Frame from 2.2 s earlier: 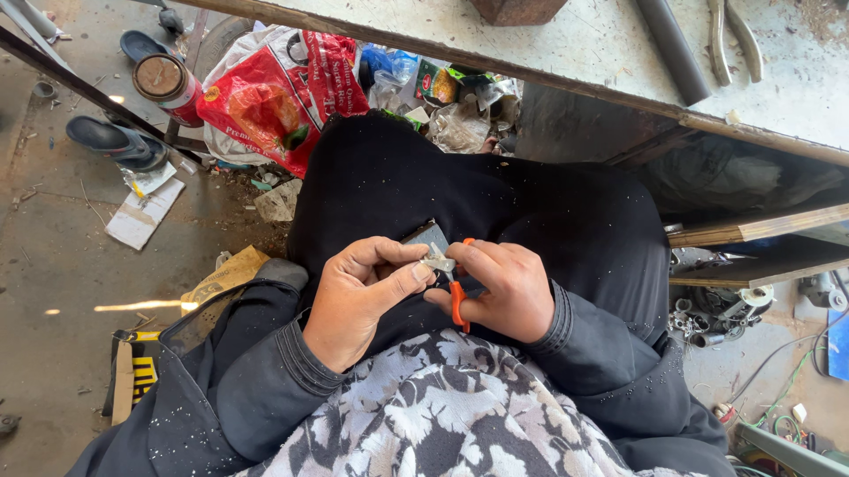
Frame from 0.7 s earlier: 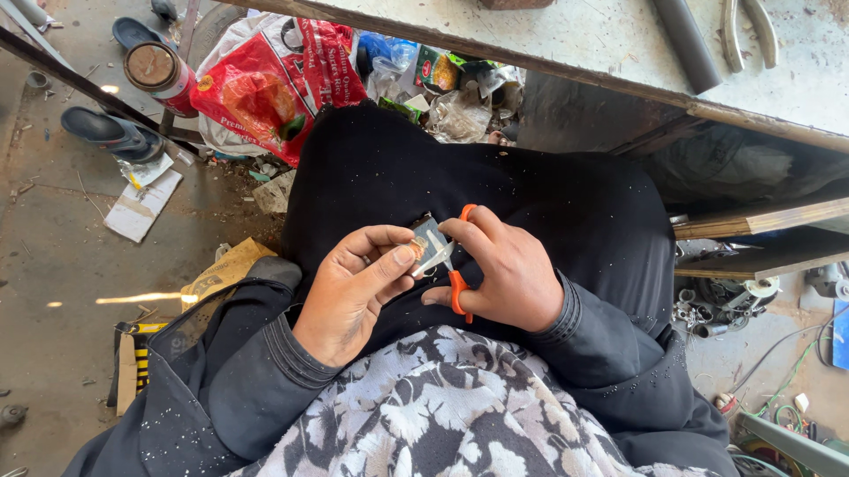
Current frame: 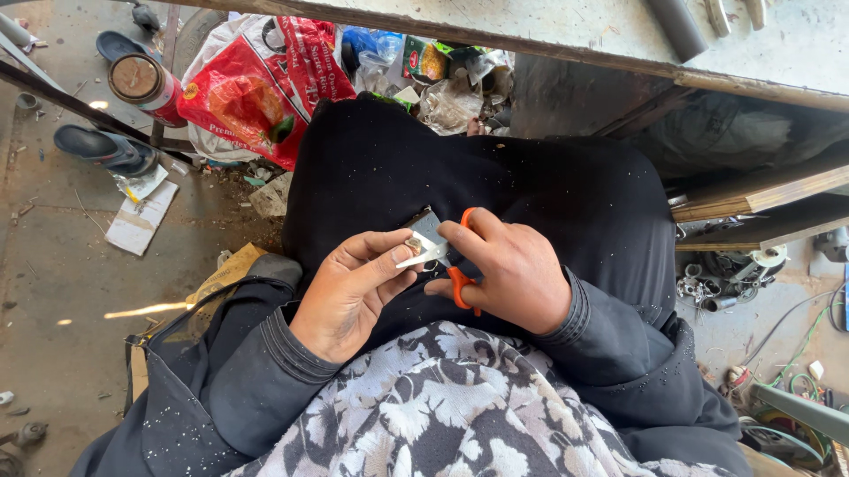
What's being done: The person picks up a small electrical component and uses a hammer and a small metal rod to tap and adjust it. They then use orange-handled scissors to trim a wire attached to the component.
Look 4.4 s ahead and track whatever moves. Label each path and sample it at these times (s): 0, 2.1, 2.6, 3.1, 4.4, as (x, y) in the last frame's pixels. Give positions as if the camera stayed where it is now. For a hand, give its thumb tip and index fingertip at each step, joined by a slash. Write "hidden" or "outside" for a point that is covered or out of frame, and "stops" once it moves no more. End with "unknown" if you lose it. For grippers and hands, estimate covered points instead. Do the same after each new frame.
orange-handled scissors: (447, 258) (354, 274) (351, 280) (356, 278) (355, 271)
small electrical component: (414, 244) hidden hidden hidden (255, 277)
right hand: (432, 297)/(442, 227) (374, 306)/(360, 245) (375, 309)/(357, 252) (369, 327)/(365, 261) (375, 307)/(365, 245)

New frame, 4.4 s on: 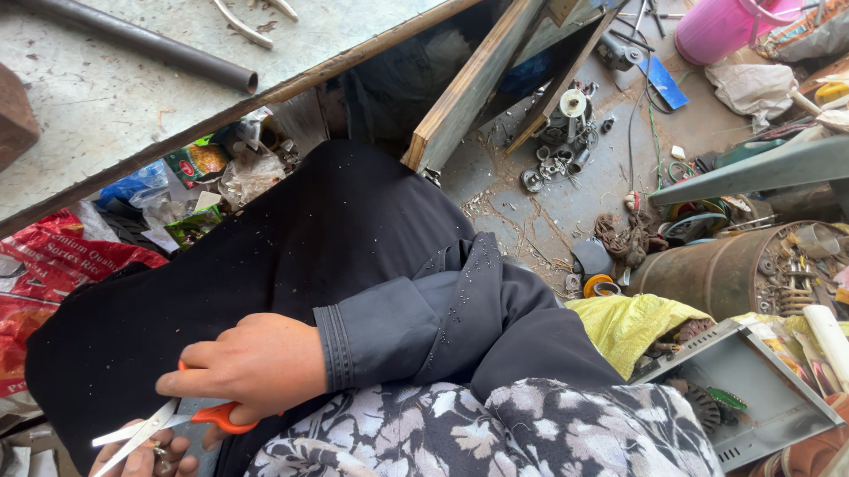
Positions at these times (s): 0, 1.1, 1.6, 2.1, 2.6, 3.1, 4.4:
orange-handled scissors: (172, 417) (224, 373) stops
small electrical component: (161, 458) (182, 388) (190, 397) (168, 401) (195, 391) (190, 394) (172, 402)
left hand: (138, 446)/(146, 430) (175, 404)/(168, 383) (196, 415)/(180, 401) (151, 418)/(160, 389) (174, 413)/(188, 380) (173, 415)/(191, 377) (159, 420)/(166, 391)
right hand: (224, 427)/(164, 389) (246, 408)/(189, 349) (251, 403)/(202, 358) (256, 431)/(210, 366) (248, 397)/(190, 349) (242, 412)/(203, 357) (254, 415)/(200, 353)

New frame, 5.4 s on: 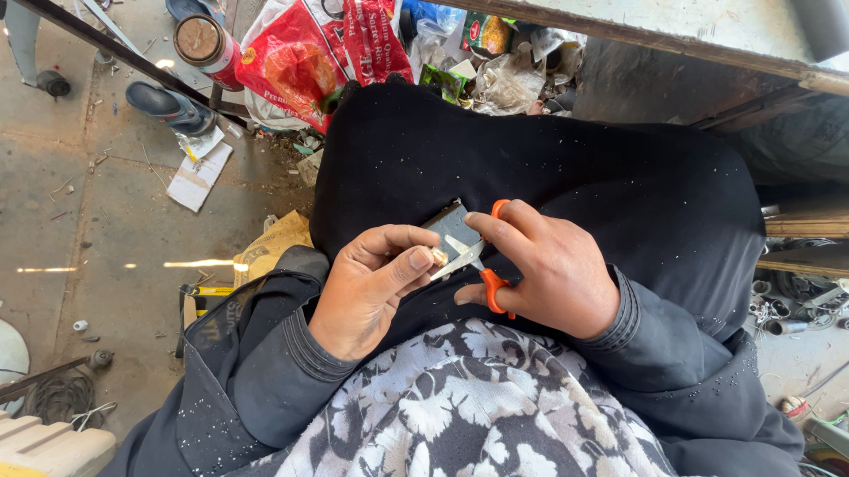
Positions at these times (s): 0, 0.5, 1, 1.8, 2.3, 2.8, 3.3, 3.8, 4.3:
orange-handled scissors: (478, 260) (465, 272) (470, 280) (470, 280) (476, 278) (478, 268) (479, 266) (481, 266) (476, 273)
small electrical component: (438, 257) (435, 263) (434, 268) (443, 266) (446, 264) (453, 267) (447, 275) (459, 264) (449, 259)
left hand: (416, 257)/(429, 242) (421, 259)/(424, 253) (419, 263)/(422, 254) (428, 273)/(429, 253) (437, 275)/(441, 255) (438, 270)/(448, 258) (426, 262)/(449, 252) (437, 267)/(453, 260) (432, 264)/(444, 257)
right hand: (465, 303)/(471, 216) (454, 318)/(456, 236) (453, 304)/(465, 258) (453, 324)/(466, 251) (455, 299)/(471, 252) (454, 312)/(468, 233) (469, 301)/(472, 218) (470, 299)/(473, 219) (463, 321)/(475, 245)

